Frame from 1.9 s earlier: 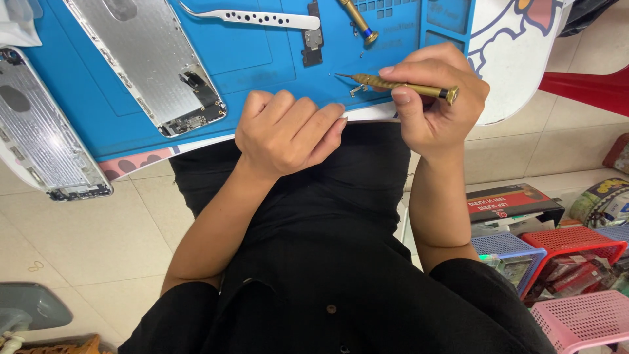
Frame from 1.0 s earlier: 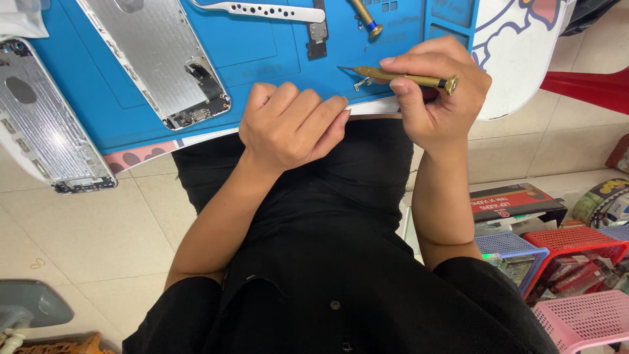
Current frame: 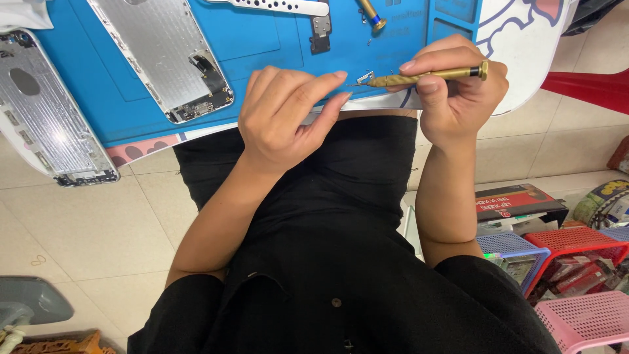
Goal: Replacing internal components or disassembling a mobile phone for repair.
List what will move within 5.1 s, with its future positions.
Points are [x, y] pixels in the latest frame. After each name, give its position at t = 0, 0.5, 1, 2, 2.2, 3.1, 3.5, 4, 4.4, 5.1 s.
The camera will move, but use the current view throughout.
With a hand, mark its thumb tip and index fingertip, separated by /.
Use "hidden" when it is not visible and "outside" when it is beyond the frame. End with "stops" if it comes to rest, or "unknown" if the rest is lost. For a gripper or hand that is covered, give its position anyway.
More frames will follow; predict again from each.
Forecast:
gold screwdriver with black band: [423, 78] [421, 82] [422, 83] [424, 83] [423, 83] [423, 80] [436, 71] [303, 126] [262, 95] [254, 96]
left hand: [344, 92]/[337, 80] [346, 93]/[341, 80] [347, 93]/[340, 88] [351, 95]/[341, 89] [350, 95]/[340, 89] [340, 111]/[328, 96] [236, 128]/[225, 120] [209, 127]/[198, 113] stops
right hand: [423, 76]/[413, 63] [418, 81]/[409, 70] [416, 83]/[408, 70] [419, 82]/[409, 70] [418, 84]/[408, 70] [423, 85]/[413, 69] [414, 76]/[437, 57] [279, 126]/[299, 108] [236, 99]/[250, 81] [225, 105]/[240, 89]

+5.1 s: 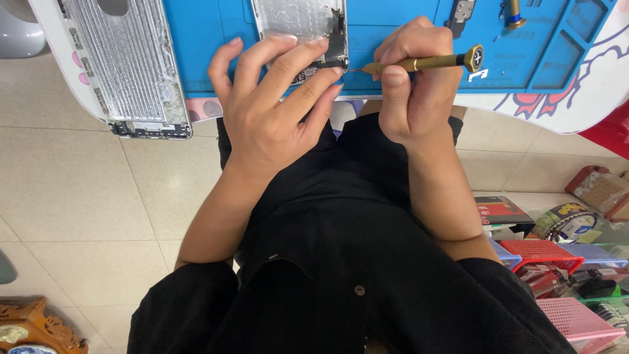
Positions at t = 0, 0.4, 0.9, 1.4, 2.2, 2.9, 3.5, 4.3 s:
gold screwdriver with black band: [421, 64] [418, 64] [415, 65] [408, 70] [416, 63] [413, 71] [416, 72] [420, 72]
left hand: [333, 88]/[334, 71] [331, 86]/[332, 69] [332, 89]/[332, 70] [334, 89]/[332, 68] [336, 92]/[328, 69] [340, 87]/[334, 78] [345, 85]/[334, 83] [344, 86]/[332, 85]
right hand: [387, 68]/[393, 54] [384, 68]/[391, 54] [384, 67]/[389, 53] [373, 69]/[382, 58] [385, 60]/[394, 49] [379, 73]/[393, 59] [382, 77]/[396, 59] [386, 81]/[397, 61]

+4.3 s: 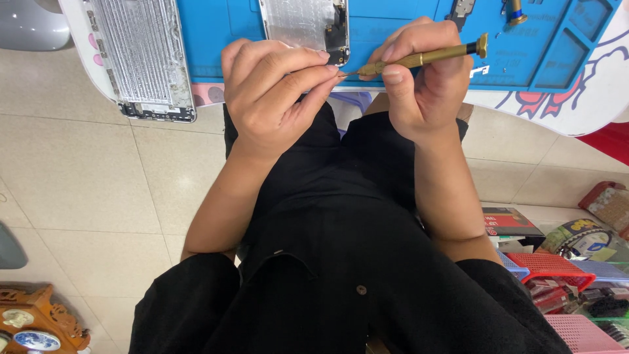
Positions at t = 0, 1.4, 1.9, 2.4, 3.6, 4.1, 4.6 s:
gold screwdriver with black band: [419, 60] [423, 56] [411, 66] [412, 46] [390, 65] [381, 69] [374, 58]
left hand: [343, 73]/[331, 71] [332, 81]/[336, 55] [335, 80]/[336, 60] [330, 76]/[332, 58] [326, 76]/[327, 56] [327, 79]/[328, 63] [328, 84]/[329, 65]
right hand: [384, 68]/[396, 49] [389, 55]/[400, 42] [372, 61]/[388, 46] [374, 41]/[389, 30] [349, 52]/[367, 42] [354, 65]/[357, 59] [351, 64]/[396, 30]

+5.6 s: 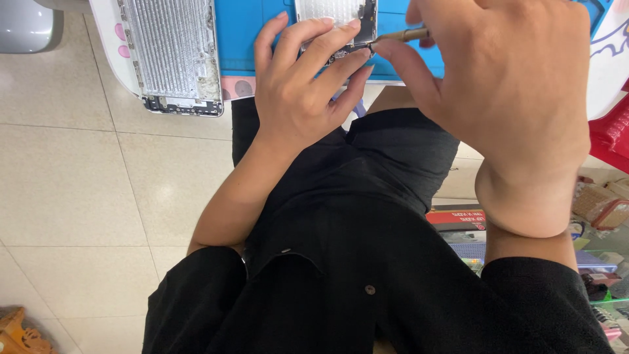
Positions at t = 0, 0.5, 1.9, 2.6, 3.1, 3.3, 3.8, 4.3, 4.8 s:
gold screwdriver with black band: [406, 35] [410, 38] [405, 44] [511, 83] [514, 105] [522, 105] [547, 106] [559, 112] [602, 100]
left hand: [360, 68]/[363, 51] [360, 67]/[363, 53] [359, 65]/[362, 52] [409, 135]/[414, 108] outside [495, 340]/[531, 326] [512, 302]/[533, 297] [562, 315]/[568, 311] [477, 161]/[483, 153]
right hand: [416, 59]/[439, 42] [405, 55]/[435, 43] [403, 46]/[414, 53] [497, 82]/[516, 83] [513, 107]/[532, 103] [522, 105]/[540, 101] [548, 106]/[564, 104] [560, 114]/[575, 109] [602, 100]/[605, 95]

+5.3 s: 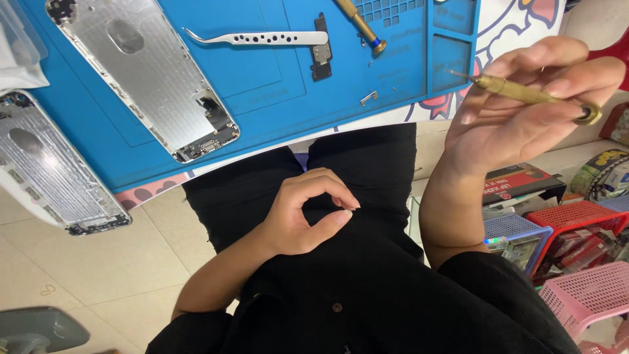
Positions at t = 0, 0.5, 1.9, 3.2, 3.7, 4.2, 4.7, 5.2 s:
gold screwdriver with black band: [526, 94] [425, 50] [422, 81] [351, 285] [347, 283] [336, 256] [281, 211] [271, 219]
tiny black phone part: hidden hidden hidden [302, 304] [297, 313] [284, 269] [242, 225] [230, 217]
left hand: [346, 217]/[351, 207] [346, 214]/[352, 201] [336, 218]/[337, 209] [302, 307]/[292, 313] [302, 306]/[288, 317] [281, 271]/[269, 275] [241, 227]/[222, 227] [231, 220]/[213, 218]
right hand: [570, 111]/[552, 81] [423, 45]/[433, 40] [375, 78]/[377, 78] [310, 291]/[307, 291] [312, 295]/[303, 287] [291, 257]/[292, 253] [257, 215]/[256, 211] [241, 207]/[240, 207]

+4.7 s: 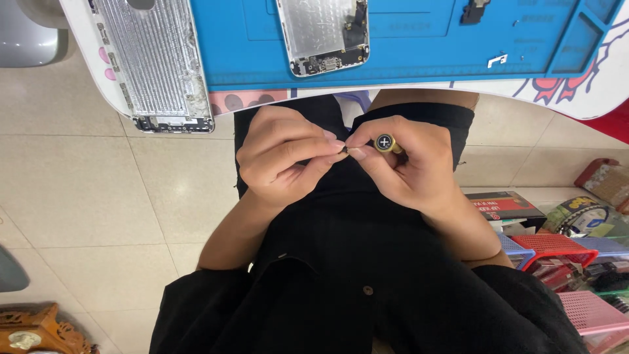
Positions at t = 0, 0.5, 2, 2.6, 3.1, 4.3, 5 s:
gold screwdriver with black band: [388, 145] [383, 149] [339, 85] [397, 84] [395, 79] outside [628, 22]
tiny black phone part: [345, 150] [336, 139] [311, 65] [310, 68] [309, 67] hidden hidden
left hand: [348, 151]/[336, 142] [338, 141]/[325, 132] [319, 112]/[308, 71] [322, 112]/[310, 71] [319, 112]/[313, 76] [464, 88]/[487, 69] [463, 68]/[489, 48]
right hand: [356, 146]/[360, 140] [340, 134]/[352, 128] [339, 84]/[326, 68] [369, 82]/[368, 73] [365, 79]/[366, 72] outside [608, 38]/[576, 27]

